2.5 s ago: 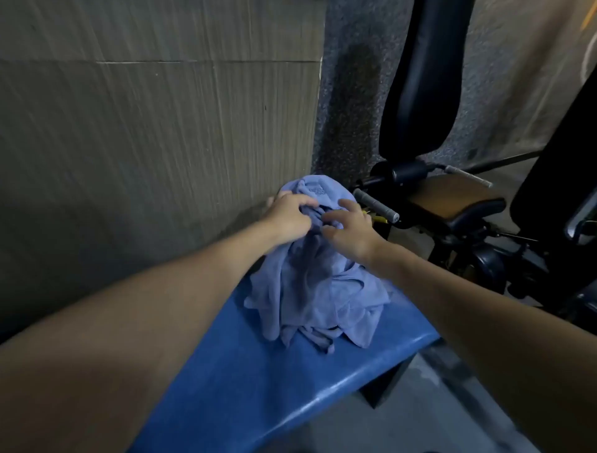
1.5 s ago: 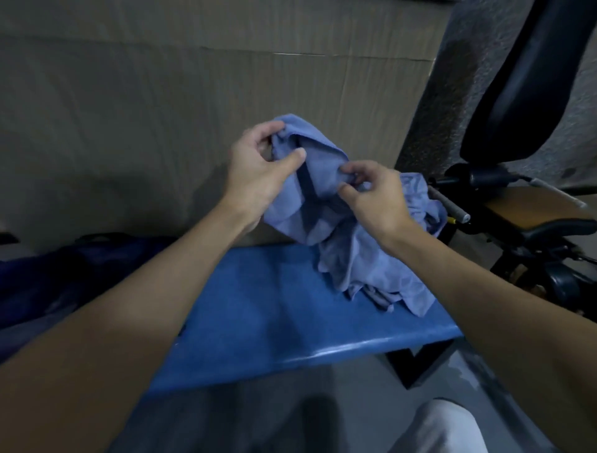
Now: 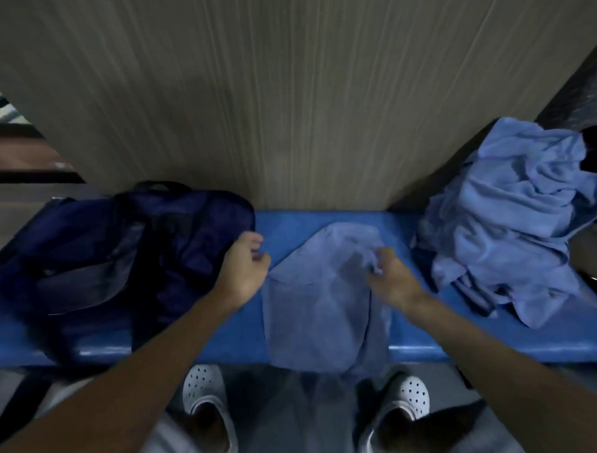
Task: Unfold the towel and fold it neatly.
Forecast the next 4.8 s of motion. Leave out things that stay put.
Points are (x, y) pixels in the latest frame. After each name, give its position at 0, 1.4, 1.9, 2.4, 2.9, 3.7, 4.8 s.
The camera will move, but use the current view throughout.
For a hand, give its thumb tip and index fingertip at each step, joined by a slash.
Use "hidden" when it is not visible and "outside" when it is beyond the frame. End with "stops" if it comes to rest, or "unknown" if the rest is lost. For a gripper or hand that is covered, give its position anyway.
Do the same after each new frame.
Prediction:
light blue towel: (325, 299) (329, 296) (336, 291) (344, 301) (345, 304) (346, 348) (347, 295)
left hand: (262, 255)/(261, 241) (302, 270)/(300, 252) (317, 302)/(316, 274) (314, 305)/(315, 274) (286, 341)/(282, 313) (264, 345)/(260, 350) (272, 321)/(273, 313)
right hand: (364, 269)/(371, 264) (354, 290)/(352, 261) (385, 288)/(390, 272) (431, 328)/(435, 336) (401, 375)/(406, 376) (420, 370)/(413, 373) (414, 327)/(427, 321)

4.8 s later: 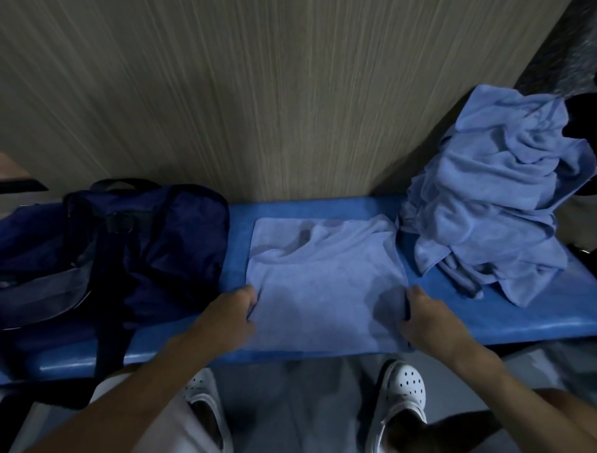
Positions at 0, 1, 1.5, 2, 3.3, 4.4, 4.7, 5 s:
light blue towel: (326, 286) (326, 297) (325, 289) (324, 291) (327, 301) (321, 275) (324, 280) (323, 279)
left hand: (250, 320)/(249, 310) (307, 241)/(304, 228) (268, 199)/(268, 193) (258, 224)/(256, 206) (236, 250)/(250, 240) (254, 199)/(251, 186) (260, 215)/(259, 221) (264, 213)/(260, 220)
right hand: (398, 314)/(411, 308) (369, 241)/(368, 224) (368, 228)/(372, 228) (382, 238)/(378, 223) (418, 253)/(400, 242) (385, 204)/(390, 187) (381, 212)/(383, 212) (376, 211)/(378, 215)

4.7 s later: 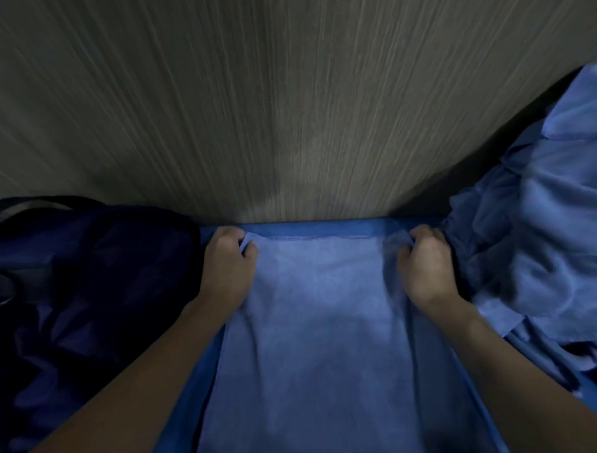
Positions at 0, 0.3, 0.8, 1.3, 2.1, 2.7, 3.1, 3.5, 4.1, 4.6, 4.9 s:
light blue towel: (331, 341) (329, 341) (333, 348) (432, 296) (348, 444) (332, 372) (327, 373) (332, 373) (341, 422) (333, 365) (331, 342)
left hand: (244, 245)/(241, 255) (249, 242)/(243, 254) (238, 238)/(232, 245) (1, 62)/outside (133, 250)/(121, 208) (243, 281)/(260, 260) (268, 410)/(268, 349) outside/(252, 399) outside (233, 300)/(192, 336) (236, 282)/(209, 308)
right hand: (409, 243)/(410, 243) (402, 241)/(406, 249) (419, 243)/(431, 248) outside outside (414, 275)/(404, 251) (402, 426)/(401, 356) outside/(440, 401) (498, 448)/outside (452, 325)/(457, 352) (440, 303)/(439, 312)

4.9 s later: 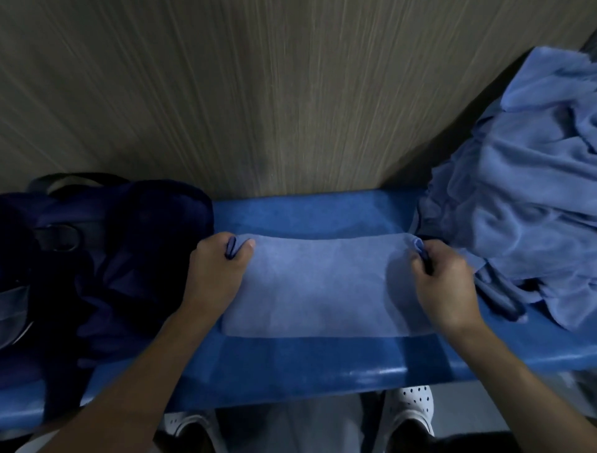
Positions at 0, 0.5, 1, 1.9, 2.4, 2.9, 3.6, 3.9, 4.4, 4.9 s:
light blue towel: (326, 286) (325, 290) (326, 291) (313, 289) (313, 289) (315, 290) (315, 291) (319, 288) (301, 286) (299, 286)
left hand: (247, 241)/(226, 260) (282, 290)/(279, 255) (289, 293)/(286, 256) (393, 308)/(388, 266) (393, 306)/(389, 264) (394, 298)/(387, 258) (355, 256)/(353, 268) (339, 261)/(329, 233) (349, 289)/(343, 253) (339, 294)/(332, 260)
right hand: (417, 253)/(416, 260) (408, 275)/(409, 255) (366, 287)/(377, 253) (417, 305)/(435, 297) (415, 300)/(427, 311) (415, 294)/(420, 304) (363, 329)/(364, 288) (368, 330)/(355, 317) (364, 308)/(364, 277) (355, 297)/(374, 295)

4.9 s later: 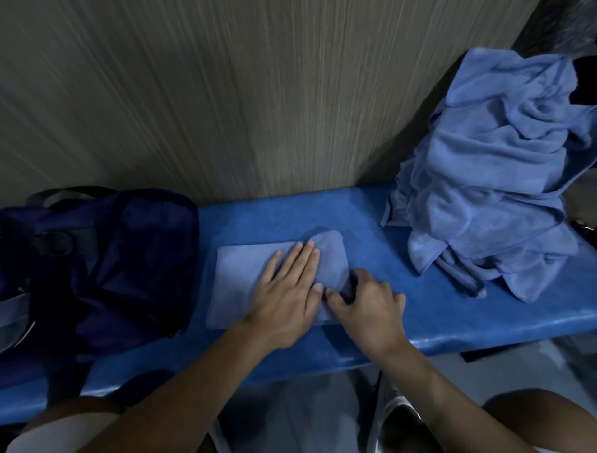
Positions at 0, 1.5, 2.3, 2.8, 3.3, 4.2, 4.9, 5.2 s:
light blue towel: (278, 278) (283, 276) (285, 271) (289, 278) (292, 283) (293, 290) (230, 241) (206, 229)
left hand: (315, 283)/(309, 253) (276, 278)/(272, 242) (278, 277)/(264, 251) (264, 272)/(273, 243) (251, 295)/(279, 256) (282, 304)/(287, 265) (222, 249)/(227, 213) (198, 241)/(203, 209)
right hand: (329, 284)/(348, 283) (298, 288)/(310, 263) (288, 295)/(307, 256) (320, 283)/(314, 239) (325, 305)/(307, 264) (314, 308)/(313, 271) (251, 250)/(241, 215) (230, 241)/(220, 207)

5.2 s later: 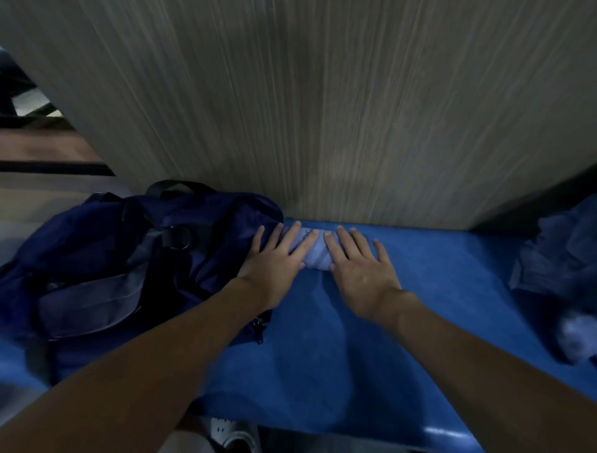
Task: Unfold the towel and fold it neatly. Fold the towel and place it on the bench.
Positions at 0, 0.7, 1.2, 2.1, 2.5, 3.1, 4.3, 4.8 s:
light blue towel: (316, 249) (318, 229) (318, 222) (330, 225) (330, 225) (330, 225) hidden hidden
left hand: (300, 258)/(312, 226) (309, 260)/(310, 222) (312, 248)/(312, 211) (576, 212)/(574, 209) outside outside unknown
right hand: (334, 266)/(330, 228) (360, 273)/(335, 237) (350, 261)/(336, 228) outside outside outside outside outside

